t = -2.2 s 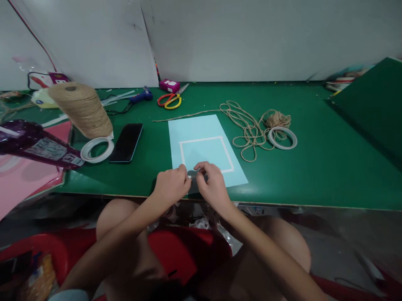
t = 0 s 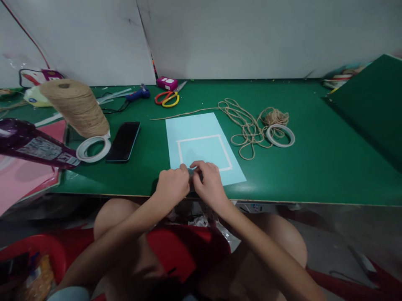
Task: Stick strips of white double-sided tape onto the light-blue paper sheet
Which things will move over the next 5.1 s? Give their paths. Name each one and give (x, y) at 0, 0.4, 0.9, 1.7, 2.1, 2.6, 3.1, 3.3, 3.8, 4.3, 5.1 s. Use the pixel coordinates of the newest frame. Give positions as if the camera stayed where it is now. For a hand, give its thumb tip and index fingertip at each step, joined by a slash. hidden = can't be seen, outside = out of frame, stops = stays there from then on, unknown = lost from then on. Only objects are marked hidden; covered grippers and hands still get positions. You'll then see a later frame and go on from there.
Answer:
left hand: (185, 175)/(181, 173) (183, 176)/(182, 173) (182, 176)/(180, 174) (183, 177)/(180, 175) (182, 176)/(178, 176) (180, 175)/(178, 175) (176, 173)/(177, 173) (174, 173)/(177, 171) (175, 174)/(177, 172) (176, 175)/(178, 173) (183, 179)/(181, 173)
right hand: (197, 173)/(190, 168) (196, 173)/(189, 168) (196, 173)/(189, 169) (189, 176)/(188, 177) (187, 175)/(188, 177) (183, 173)/(187, 174) (186, 175)/(188, 174) (185, 176)/(186, 175) (186, 174)/(188, 175) (187, 175)/(188, 175) (193, 173)/(194, 174)

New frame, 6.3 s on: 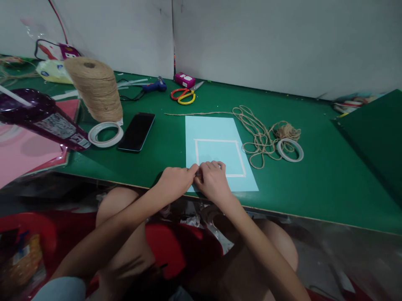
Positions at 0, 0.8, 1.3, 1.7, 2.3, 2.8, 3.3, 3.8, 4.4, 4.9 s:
light-blue paper sheet: (218, 152) (218, 152) (213, 153) (199, 145) (198, 144) (197, 144) (196, 144) (196, 144) (196, 156) (194, 161)
white tape backing strip: (222, 176) (218, 174) (231, 171) (240, 166) (264, 149) hidden hidden hidden hidden hidden
left hand: (190, 175)/(192, 172) (192, 176)/(195, 170) (186, 179)/(190, 181) (172, 164)/(174, 166) (170, 165)/(172, 163) (172, 164)/(177, 155) (172, 164)/(178, 154) (177, 156)/(177, 143) (180, 168)/(175, 147) (177, 166)/(176, 156)
right hand: (198, 173)/(200, 174) (219, 172)/(220, 174) (240, 170)/(243, 172) (265, 164)/(265, 167) (286, 160)/(281, 162) (223, 165)/(217, 152) (224, 161)/(216, 150) (225, 164)/(217, 154) (228, 168)/(220, 159) (217, 162)/(210, 148)

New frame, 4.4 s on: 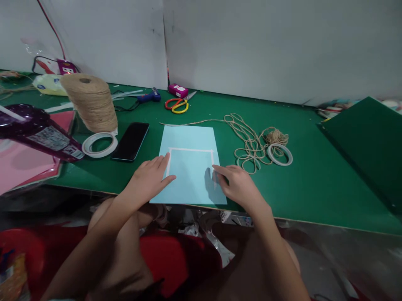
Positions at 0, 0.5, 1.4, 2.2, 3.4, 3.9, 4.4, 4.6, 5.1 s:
left hand: (173, 176)/(169, 156) (171, 174)/(170, 164) (167, 167)/(163, 169) stops
right hand: (221, 174)/(213, 166) (209, 168)/(202, 155) (179, 161)/(172, 155) (169, 151)/(167, 154) stops

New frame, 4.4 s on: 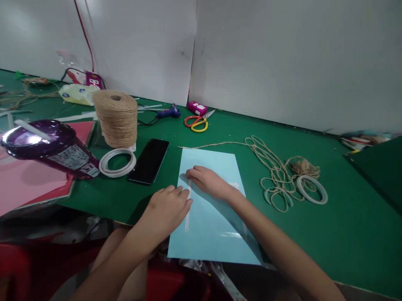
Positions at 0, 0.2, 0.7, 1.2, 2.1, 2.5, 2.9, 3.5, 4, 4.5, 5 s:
white tape backing strip: (215, 181) (215, 181) (215, 181) (215, 181) (215, 181) (213, 182) (213, 183) (226, 179) (271, 182) (272, 187) (246, 183)
left hand: (189, 198)/(185, 197) (188, 198)/(185, 198) (190, 199)/(186, 197) (189, 200)/(187, 197) (187, 201)/(185, 200) (192, 205)/(187, 200) (192, 204)/(186, 202) (192, 209)/(186, 202) (192, 212)/(187, 202) (192, 212)/(187, 202) (184, 204)/(181, 197)
right hand: (191, 177)/(188, 180) (192, 178)/(187, 179) (191, 178)/(188, 181) (193, 178)/(188, 180) (192, 176)/(186, 178) (193, 175)/(190, 179) (197, 174)/(194, 178) (243, 178)/(239, 176) (307, 185)/(306, 181) (287, 181)/(283, 179) (225, 186)/(223, 187)

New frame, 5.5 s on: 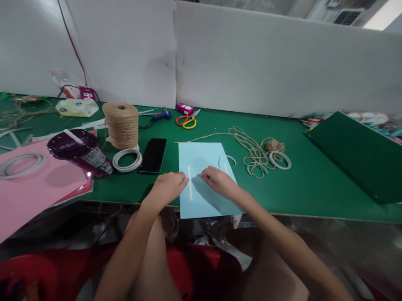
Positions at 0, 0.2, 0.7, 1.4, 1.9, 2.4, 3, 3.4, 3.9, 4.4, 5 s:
left hand: (187, 179)/(184, 181) (185, 179)/(184, 178) (185, 179)/(183, 179) (185, 180)/(184, 178) (186, 180)/(183, 183) (187, 182)/(184, 184) (188, 182)/(184, 183) (188, 183)/(185, 183) (188, 183)/(185, 183) (187, 183)/(185, 184) (191, 184)/(193, 181)
right hand: (206, 176)/(202, 178) (193, 192)/(191, 195) (191, 196)/(192, 196) (193, 202)/(192, 202) (192, 204)/(192, 205) (194, 203)/(193, 203) (193, 201)/(191, 200) (192, 200)/(190, 199) (192, 201)/(190, 200) (193, 201)/(191, 201) (206, 210)/(200, 207)

